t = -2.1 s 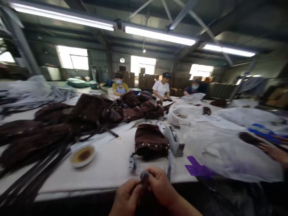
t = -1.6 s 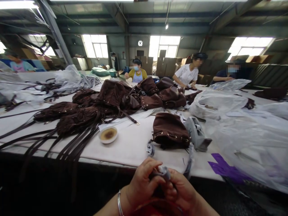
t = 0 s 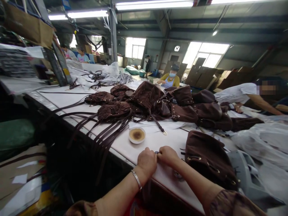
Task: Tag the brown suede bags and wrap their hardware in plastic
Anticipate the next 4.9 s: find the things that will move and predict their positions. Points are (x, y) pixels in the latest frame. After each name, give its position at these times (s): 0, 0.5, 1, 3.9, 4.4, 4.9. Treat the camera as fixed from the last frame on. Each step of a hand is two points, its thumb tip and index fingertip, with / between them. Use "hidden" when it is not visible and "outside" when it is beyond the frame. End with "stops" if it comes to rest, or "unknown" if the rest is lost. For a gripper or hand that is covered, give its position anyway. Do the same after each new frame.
left hand: (155, 155)/(153, 158) (157, 156)/(156, 158) (161, 158)/(159, 159) unknown

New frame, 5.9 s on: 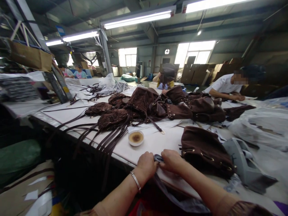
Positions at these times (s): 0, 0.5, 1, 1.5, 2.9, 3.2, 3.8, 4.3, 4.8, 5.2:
brown suede bag: (206, 150) (206, 150) (203, 147) (205, 142) (204, 145) stops
plastic-wrapped bag strap: (158, 158) (159, 160) (155, 150) (159, 150) (161, 154) (162, 156) (165, 157) (163, 164) (164, 164) (164, 162)
left hand: (157, 163)/(153, 161) (162, 167)/(158, 166) (154, 155)/(153, 150) (156, 156)/(158, 150) (161, 163)/(157, 162) (166, 165)/(159, 163) (166, 166)/(162, 162) (156, 167)/(154, 166) (159, 166)/(156, 164) (158, 162)/(157, 164)
right hand: (161, 163)/(163, 160) (164, 163)/(164, 167) (183, 160)/(179, 150) (182, 139)/(185, 136) (162, 157)/(166, 157) (167, 160)/(167, 163) (168, 160)/(166, 156) (168, 165)/(172, 161) (168, 165)/(171, 163) (168, 163)/(170, 163)

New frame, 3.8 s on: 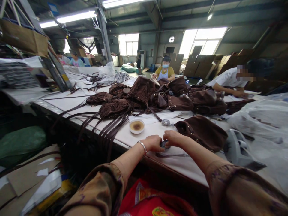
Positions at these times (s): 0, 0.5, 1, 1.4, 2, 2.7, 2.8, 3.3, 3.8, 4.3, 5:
plastic-wrapped bag strap: (164, 144) (161, 150) (163, 150) (162, 148) (165, 150) (166, 151) (166, 151) (166, 150) (166, 145) (159, 138) (163, 153)
left hand: (164, 151)/(161, 148) (155, 151)/(153, 151) (157, 151)/(155, 149) (157, 148)/(156, 150) (159, 152)/(158, 152) (161, 150)/(164, 150) (161, 150)/(165, 150) (162, 150)/(163, 150) (161, 148)/(162, 148) (157, 144)/(157, 142) (155, 154)/(156, 155)
right hand: (167, 146)/(165, 143) (166, 150)/(170, 148) (166, 151)/(169, 149) (166, 149)/(168, 149) (165, 147)/(169, 149) (167, 147)/(169, 150) (167, 147)/(169, 149) (171, 159)/(177, 161) (179, 163)/(178, 162) (182, 163)/(182, 168) (175, 151)/(177, 153)

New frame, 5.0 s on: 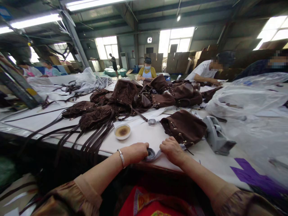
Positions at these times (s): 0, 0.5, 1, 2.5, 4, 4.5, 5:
brown suede bag: (184, 127) (184, 127) (184, 127) (184, 127) (178, 122) (174, 119) (174, 119)
plastic-wrapped bag strap: (150, 155) (150, 154) (151, 156) (171, 179) hidden (164, 157) (168, 163)
left hand: (142, 157)/(144, 159) (145, 155)/(147, 155) (146, 159)/(151, 153) (169, 179)/(176, 178) unknown
right hand: (162, 149)/(164, 151) (154, 158)/(151, 155) (155, 160)/(154, 154) (178, 184)/(173, 177) (185, 124)/(184, 123) (173, 159)/(176, 174) (174, 166)/(171, 168)

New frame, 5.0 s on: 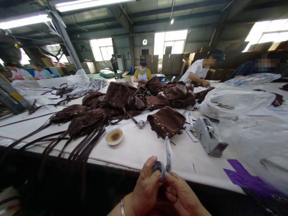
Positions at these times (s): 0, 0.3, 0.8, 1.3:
left hand: (155, 180)/(161, 175) (155, 182)/(161, 172) (163, 172)/(162, 168) (160, 162)/(165, 165)
right hand: (165, 173)/(163, 175) (163, 175)/(164, 176) (160, 178)/(161, 183) (174, 170)/(168, 158)

